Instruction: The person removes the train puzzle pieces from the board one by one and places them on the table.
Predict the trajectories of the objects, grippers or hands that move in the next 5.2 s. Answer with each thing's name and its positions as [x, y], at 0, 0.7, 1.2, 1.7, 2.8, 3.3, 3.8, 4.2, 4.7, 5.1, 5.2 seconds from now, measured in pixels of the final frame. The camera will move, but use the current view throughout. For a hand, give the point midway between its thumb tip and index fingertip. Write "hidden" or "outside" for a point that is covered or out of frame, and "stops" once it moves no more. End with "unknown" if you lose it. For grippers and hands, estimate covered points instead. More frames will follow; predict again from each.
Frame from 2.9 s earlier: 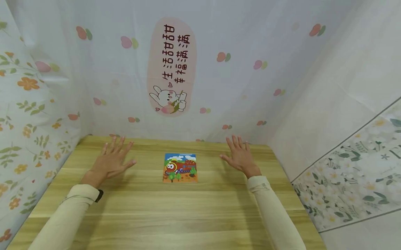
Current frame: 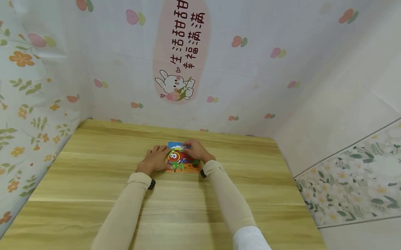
puzzle corner piece with sky and yellow arc: [174, 147] [174, 147] [174, 147] [173, 146] [174, 147] [173, 146] [173, 146] [174, 146] [190, 145] [205, 146] [207, 147]
right hand: [183, 148] [181, 146] [180, 146] [178, 146] [179, 144] [179, 144] [179, 145] [180, 144] [194, 141] [209, 142] [211, 143]

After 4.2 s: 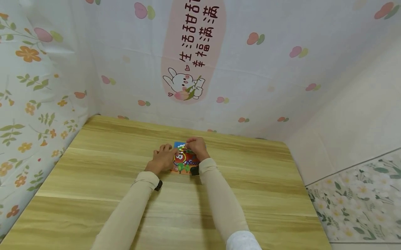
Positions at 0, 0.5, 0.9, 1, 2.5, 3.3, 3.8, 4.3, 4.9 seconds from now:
puzzle corner piece with sky and yellow arc: [180, 147] [197, 146] [212, 148] [214, 148] [216, 152] stops
right hand: [187, 144] [202, 142] [217, 144] [219, 144] [220, 149] [196, 149] [193, 149] [194, 147] [195, 147]

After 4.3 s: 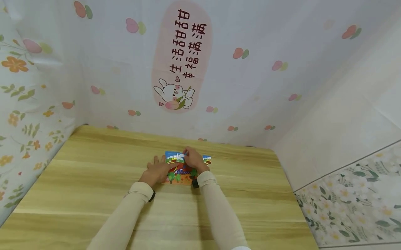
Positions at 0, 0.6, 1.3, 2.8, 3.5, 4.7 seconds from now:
puzzle edge piece with sky and clouds: [180, 156] [181, 156] [204, 157] [217, 159] hidden [219, 159]
right hand: [185, 155] [186, 155] [209, 155] [222, 159] [209, 155] [194, 156]

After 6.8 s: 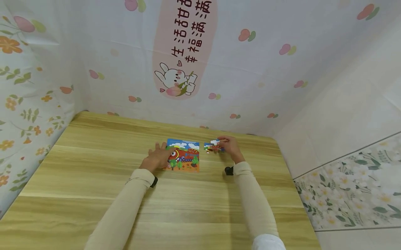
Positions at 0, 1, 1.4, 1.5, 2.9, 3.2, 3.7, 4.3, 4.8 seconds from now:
puzzle corner piece with cloud and red rocks: [216, 144] [231, 148] stops
right hand: [220, 141] [236, 146] [235, 147] [235, 147] [200, 146] [187, 148] [177, 154] [177, 154] [180, 151]

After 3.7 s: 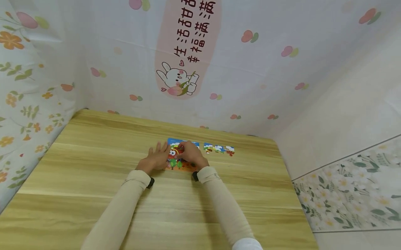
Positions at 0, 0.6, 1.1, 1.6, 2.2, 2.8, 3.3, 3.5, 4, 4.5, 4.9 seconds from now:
puzzle piece with train face: [172, 153] [173, 153] [173, 151] [188, 150] [206, 153] [208, 155] stops
right hand: [177, 154] [178, 154] [180, 150] [194, 149] [212, 153] [213, 154] [213, 154] [213, 155] [213, 156] [211, 154] [201, 152]

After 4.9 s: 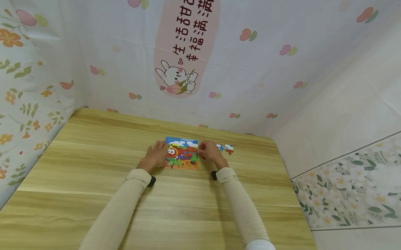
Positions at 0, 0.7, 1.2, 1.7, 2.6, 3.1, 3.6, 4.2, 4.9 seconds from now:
puzzle piece with red train body: [182, 153] [182, 153] [182, 153] [181, 152] [182, 151] [186, 148] [197, 150] [210, 152] [218, 156]
right hand: [200, 151] [185, 152] [184, 153] [184, 152] [185, 150] [188, 148] [200, 148] [212, 150] [221, 154]

